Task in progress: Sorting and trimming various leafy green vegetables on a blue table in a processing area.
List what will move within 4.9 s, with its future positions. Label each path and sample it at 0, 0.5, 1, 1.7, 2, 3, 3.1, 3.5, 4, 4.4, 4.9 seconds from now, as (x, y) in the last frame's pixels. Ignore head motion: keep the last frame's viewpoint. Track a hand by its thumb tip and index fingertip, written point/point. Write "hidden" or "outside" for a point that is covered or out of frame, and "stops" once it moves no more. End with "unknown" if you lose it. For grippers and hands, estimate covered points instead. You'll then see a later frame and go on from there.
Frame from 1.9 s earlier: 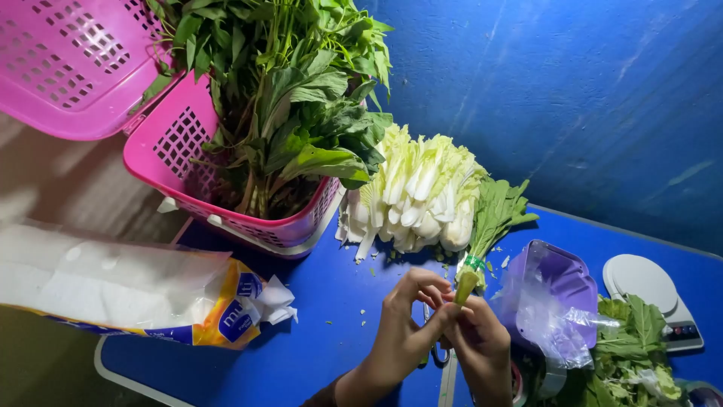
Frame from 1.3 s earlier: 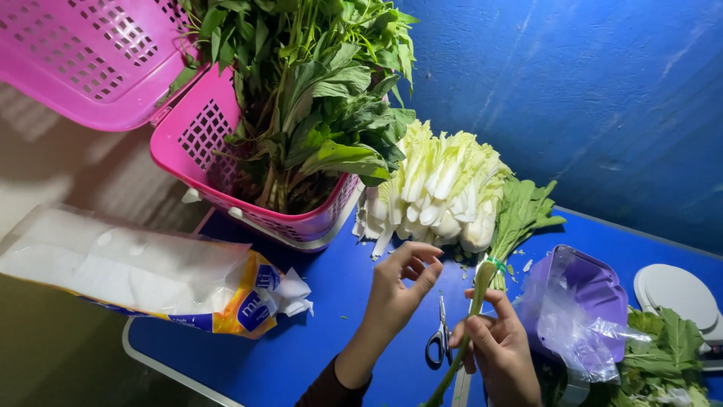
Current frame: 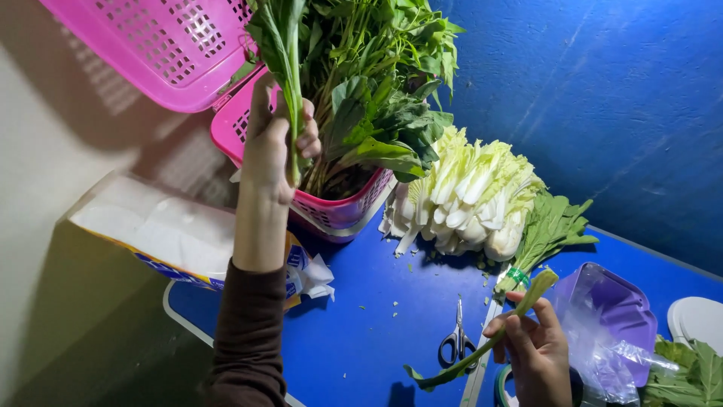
single mustard green stalk: (489, 343) (500, 337) (454, 318) (499, 326) (520, 326) (537, 337) (530, 341) (525, 344) (505, 336) (504, 355) (498, 358)
small bunch of mustard greens: (288, 79) (538, 219) (471, 225) (494, 247) (496, 251) (501, 319) (508, 317) (524, 318) (501, 307) (439, 245) (448, 284)
left hand: (290, 99)/(288, 86) (482, 279)/(492, 256) (466, 254)/(468, 236) (483, 281)/(500, 248) (488, 281)/(499, 256) (511, 333)/(522, 307) (501, 315)/(524, 304) (514, 336)/(547, 306) (494, 295)/(521, 299) (436, 262)/(436, 242) (486, 284)/(499, 276)
right hand: (511, 313)/(507, 297) (496, 334)/(494, 318) (452, 319)/(451, 300) (493, 305)/(488, 290) (498, 308)/(501, 288) (532, 339)/(517, 309) (540, 341)/(525, 314) (555, 340)/(533, 313) (537, 325)/(514, 315) (546, 347)/(524, 333) (531, 348)/(506, 328)

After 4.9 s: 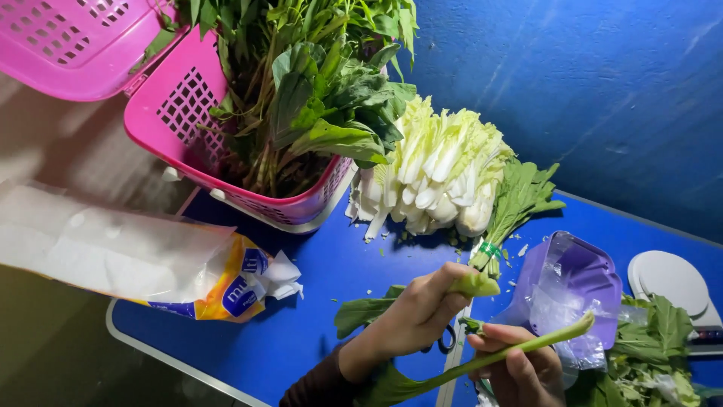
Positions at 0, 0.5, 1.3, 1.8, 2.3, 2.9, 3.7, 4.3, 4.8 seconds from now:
single mustard green stalk: (480, 362) (478, 366) (530, 360) (545, 357) (563, 360) (568, 352) (579, 369) (578, 365) (577, 362)
small bunch of mustard greens: (424, 296) (471, 305) (467, 322) (486, 321) (492, 324) (500, 329) (492, 337) (488, 332) (494, 326)
left hand: (465, 293)/(480, 283) (501, 325)/(513, 308) (488, 331)/(496, 315) (480, 316)/(496, 313) (506, 328)/(523, 317) (507, 338)/(509, 329) (523, 355)/(525, 333) (516, 341)/(519, 323) (512, 333)/(520, 319)
right hand: (515, 350)/(487, 326) (542, 339)/(517, 316) (503, 345)/(507, 307) (507, 337)/(513, 331) (513, 338)/(533, 328) (527, 337)/(540, 326) (525, 366)/(548, 358) (531, 347)/(537, 344) (540, 337)/(532, 346)

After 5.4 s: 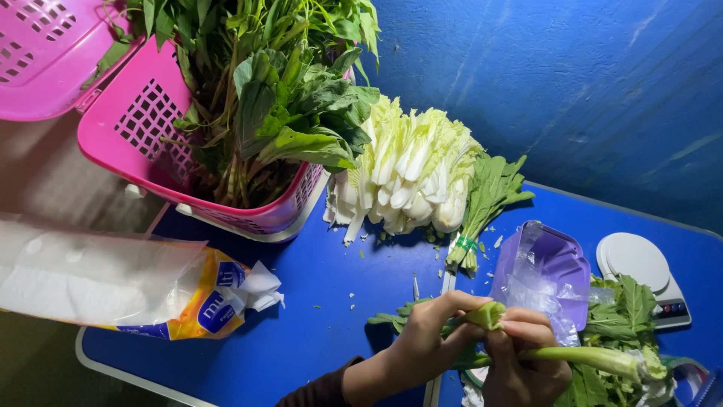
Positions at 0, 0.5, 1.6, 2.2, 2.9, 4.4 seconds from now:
single mustard green stalk: (544, 354) (500, 319) (446, 303) (493, 282) (460, 300) hidden
small bunch of mustard greens: (461, 319) (447, 292) (410, 280) (376, 315) (438, 303) (448, 301)
left hand: (483, 326)/(487, 307) (461, 300)/(466, 280) (417, 283)/(429, 255) (365, 331)/(399, 313) (448, 307)/(459, 286) (452, 306)/(459, 290)
right hand: (497, 328)/(497, 328) (517, 326)/(493, 293) (453, 303)/(453, 289) (513, 293)/(522, 294) (452, 312)/(466, 296) (459, 314)/(467, 314)

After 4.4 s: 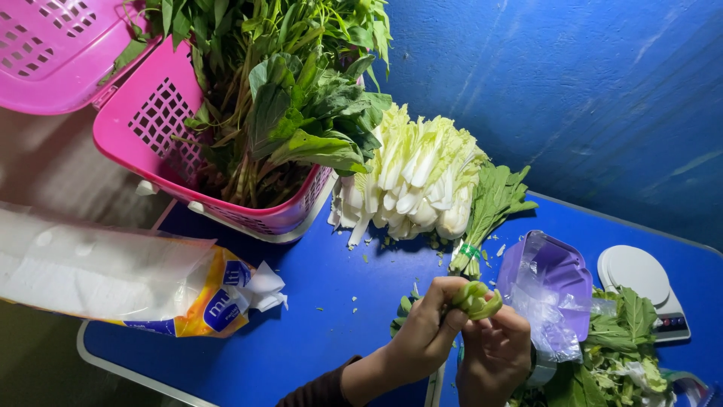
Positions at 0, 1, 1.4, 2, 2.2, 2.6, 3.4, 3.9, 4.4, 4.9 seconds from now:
small bunch of mustard greens: (458, 305) (404, 292) (360, 303) (431, 338) (417, 350) (477, 359) (485, 366) (477, 365) (439, 299) (426, 275)
left hand: (463, 310)/(469, 295) (419, 325)/(428, 309) (430, 327)/(440, 324) (475, 361)/(483, 326) (464, 368)/(480, 330) (332, 253)/(326, 211) (202, 266)/(159, 256) (435, 393)/(449, 315) (457, 321)/(461, 320) (438, 271)/(446, 245)
right hand: (467, 319)/(476, 319) (455, 332)/(456, 318) (467, 337)/(460, 311) (467, 384)/(508, 280) (472, 378)/(441, 331) (541, 395)/(512, 375) (577, 403)/(547, 382) outside/(492, 374) (465, 358)/(454, 302) (437, 302)/(456, 256)

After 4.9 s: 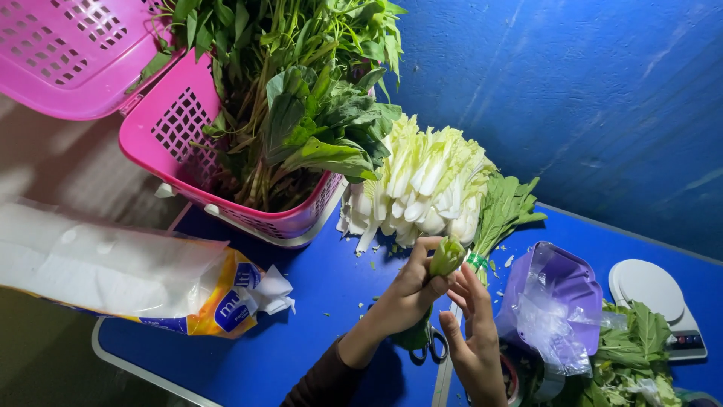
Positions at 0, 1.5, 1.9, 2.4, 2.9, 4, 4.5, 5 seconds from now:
small bunch of mustard greens: (434, 283) (392, 247) (394, 244) (393, 245) (392, 248) (395, 252) (398, 253) (415, 252)
white tissue sheet: (272, 292) (335, 317) hidden hidden hidden hidden hidden hidden
left hand: (446, 279)/(454, 254) (413, 249)/(418, 255) (413, 250)/(422, 252) (417, 249)/(424, 244) (416, 254)/(422, 251) (412, 262)/(425, 254) (416, 261)/(422, 257) (438, 253)/(433, 261)
right hand: (445, 310)/(464, 265) (400, 330)/(389, 324) unknown

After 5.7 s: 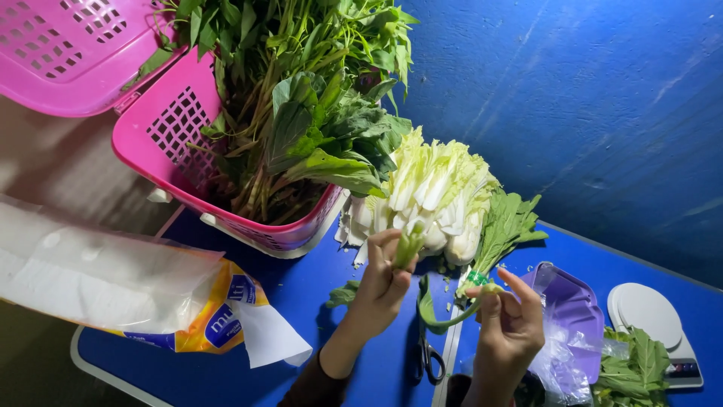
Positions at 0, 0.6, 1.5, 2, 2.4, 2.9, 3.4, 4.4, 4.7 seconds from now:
single mustard green stalk: (454, 319) hidden hidden hidden hidden hidden (445, 330) (500, 288) (469, 340)
small bunch of mustard greens: (390, 262) (453, 280) (463, 288) (451, 290) (460, 292) (456, 293) (423, 279) (410, 281) (439, 290)
left hand: (406, 268)/(406, 243) (455, 276)/(455, 262) (448, 275)/(451, 266) (454, 281)/(456, 267) (459, 291)/(467, 280) (469, 301)/(467, 288) (425, 281)/(423, 268) (415, 293)/(428, 271) (446, 301)/(461, 280)
right hand: (490, 291)/(496, 277) (470, 291)/(478, 275) (473, 290)/(474, 276) (457, 299)/(465, 279) (463, 299)/(474, 286) (472, 293)/(481, 286) (476, 296)/(485, 296) (529, 306)/(550, 316) (513, 333)/(514, 329)

